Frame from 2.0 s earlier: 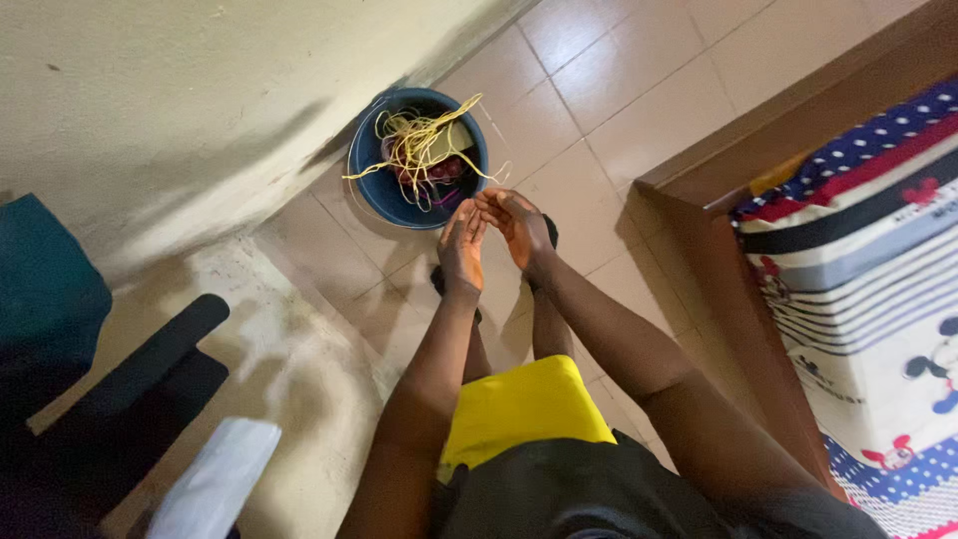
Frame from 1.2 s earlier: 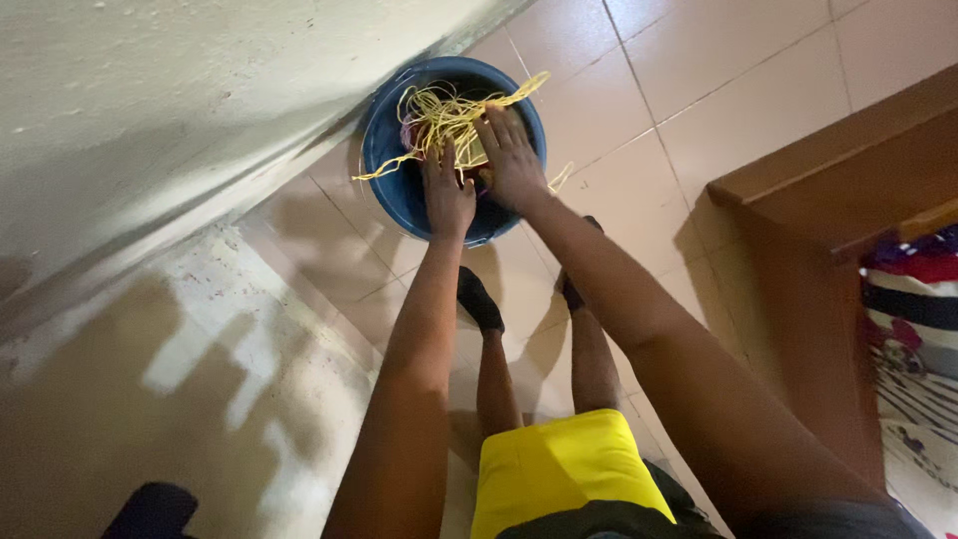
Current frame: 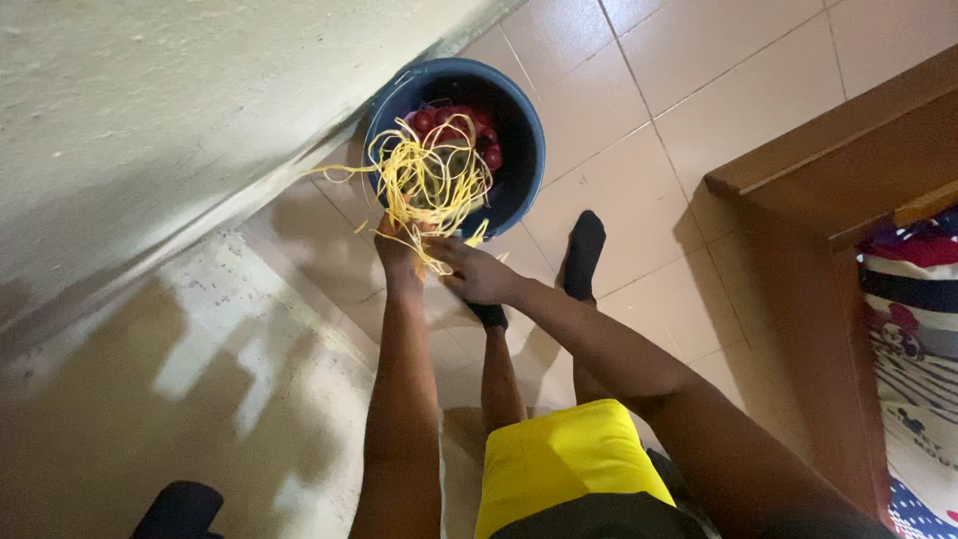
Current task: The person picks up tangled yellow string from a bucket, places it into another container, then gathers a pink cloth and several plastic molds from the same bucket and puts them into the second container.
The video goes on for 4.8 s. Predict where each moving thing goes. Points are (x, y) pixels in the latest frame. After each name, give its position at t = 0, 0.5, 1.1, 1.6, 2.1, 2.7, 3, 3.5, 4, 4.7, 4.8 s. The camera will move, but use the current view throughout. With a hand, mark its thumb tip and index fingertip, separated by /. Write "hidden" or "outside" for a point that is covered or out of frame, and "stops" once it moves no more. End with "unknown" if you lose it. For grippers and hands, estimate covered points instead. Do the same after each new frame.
tangled yellow string with ball: (427, 183) (429, 205) (434, 236) (390, 258) (383, 310) (389, 229) (424, 221) (405, 242) (433, 243) (374, 250) (367, 245)
left hand: (418, 220)/(409, 203) (460, 246)/(458, 220) (467, 260)/(418, 217) (409, 265)/(400, 251) (397, 307)/(385, 295) (409, 244)/(381, 219) (462, 263)/(438, 221) (428, 265)/(417, 237) (478, 269)/(457, 240) (402, 258)/(391, 244) (398, 252)/(387, 241)
right hand: (450, 277)/(435, 251) (466, 240)/(456, 195) (439, 264)/(439, 234) (513, 227)/(515, 214) (455, 253)/(446, 239) (513, 223)/(514, 209) (465, 239)/(473, 219) (430, 307)/(423, 279) (508, 229)/(487, 254) (500, 209)/(490, 187) (500, 203)/(488, 186)

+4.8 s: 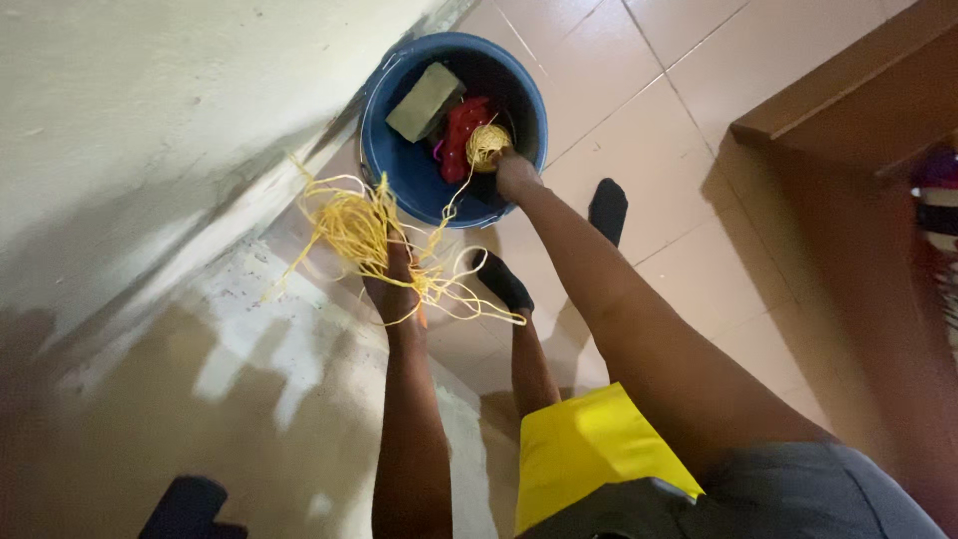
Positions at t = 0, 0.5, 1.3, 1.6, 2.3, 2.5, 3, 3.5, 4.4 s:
tangled yellow string with ball: (367, 232) (356, 241) (411, 222) (398, 260) outside hidden hidden hidden hidden
left hand: (397, 236)/(387, 227) (389, 232)/(382, 224) (418, 236)/(399, 218) (409, 281)/(380, 235) unknown
right hand: (505, 178)/(491, 162) (481, 154)/(473, 128) (482, 203)/(483, 157) (484, 240)/(484, 193) (838, 431)/(943, 302) unknown

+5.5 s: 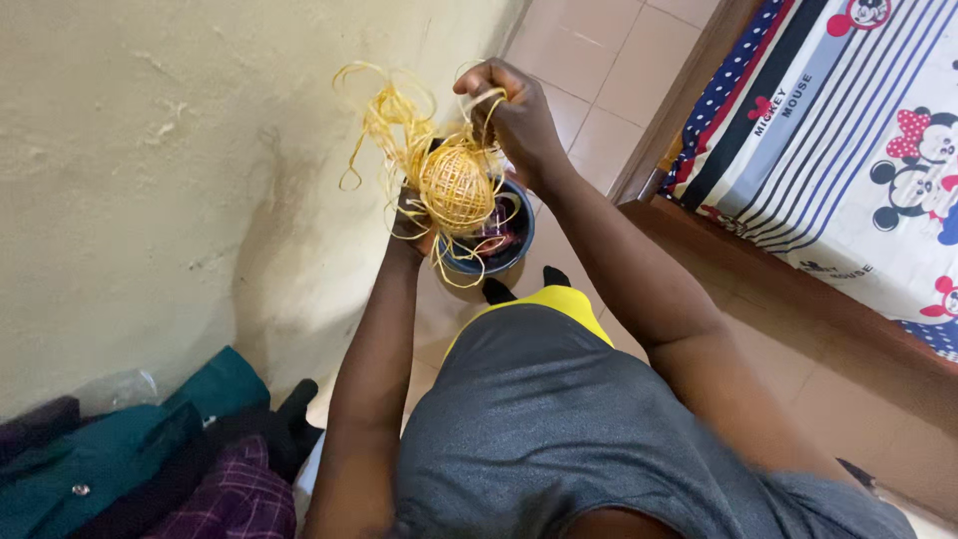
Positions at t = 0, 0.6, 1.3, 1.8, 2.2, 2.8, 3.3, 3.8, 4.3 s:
tangled yellow string with ball: (442, 172) (456, 88) outside outside outside outside outside outside outside
left hand: (440, 159)/(459, 139) (460, 75)/(482, 49) outside outside outside outside outside outside outside
right hand: (472, 75)/(461, 93) (571, 102)/(564, 59) (635, 93)/(607, 73) outside outside outside outside outside outside

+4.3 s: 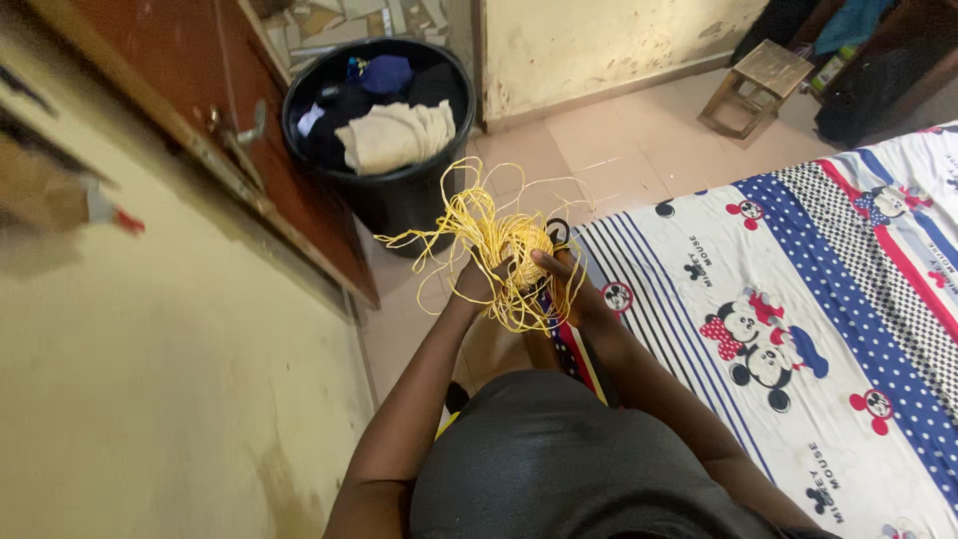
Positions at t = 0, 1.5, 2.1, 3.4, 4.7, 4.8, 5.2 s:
tangled yellow string with ball: (506, 252) (484, 22) outside outside outside outside (405, 42)
left hand: (514, 259)/(509, 244) (501, 52)/(503, 42) (477, 12)/(478, 3) outside outside outside/(378, 7) (407, 38)/(403, 45)
right hand: (539, 258)/(522, 251) outside/(496, 16) outside outside outside outside (415, 28)/(411, 38)

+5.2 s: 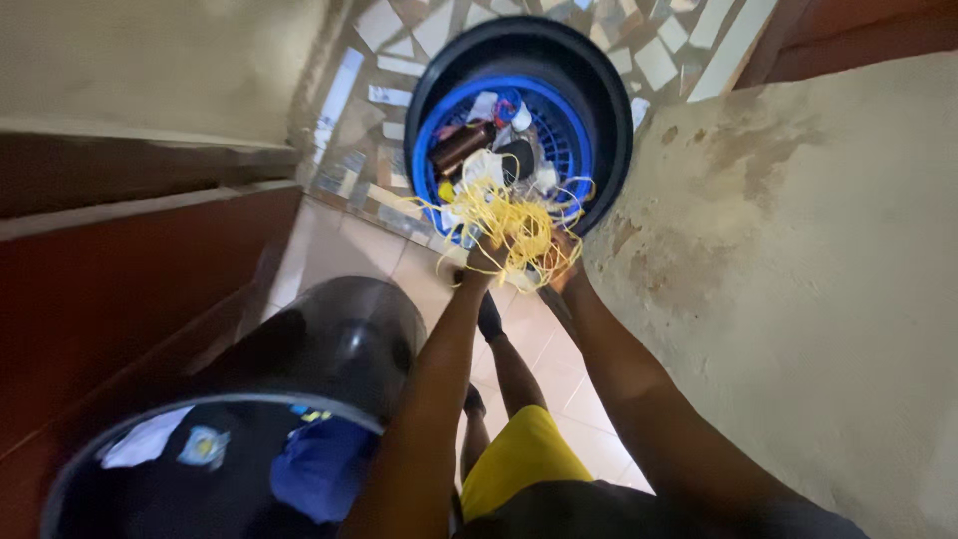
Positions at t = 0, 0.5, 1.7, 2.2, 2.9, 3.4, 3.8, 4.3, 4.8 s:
tangled yellow string with ball: (509, 225) (506, 173) (494, 196) (494, 196) (494, 196) hidden hidden hidden hidden
left hand: (516, 232)/(506, 214) (507, 207)/(507, 191) outside outside outside outside outside outside outside
right hand: (549, 224)/(528, 220) (546, 184)/(537, 180) outside outside outside outside outside outside outside

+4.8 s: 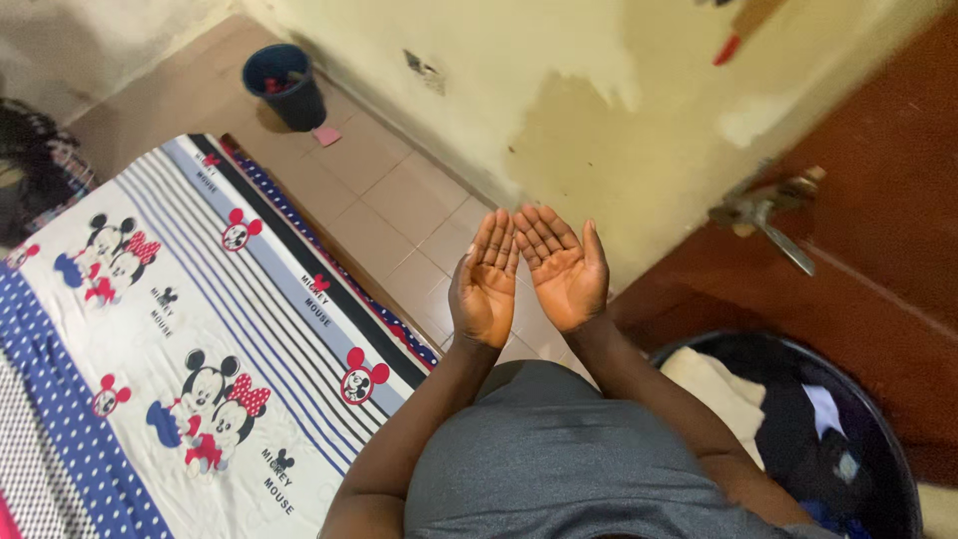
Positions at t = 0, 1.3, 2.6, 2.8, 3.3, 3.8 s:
left hand: (470, 248)/(491, 214) (381, 90)/(383, 75) outside outside outside outside
right hand: (593, 222)/(541, 209) (447, 36)/(412, 53) outside outside outside outside

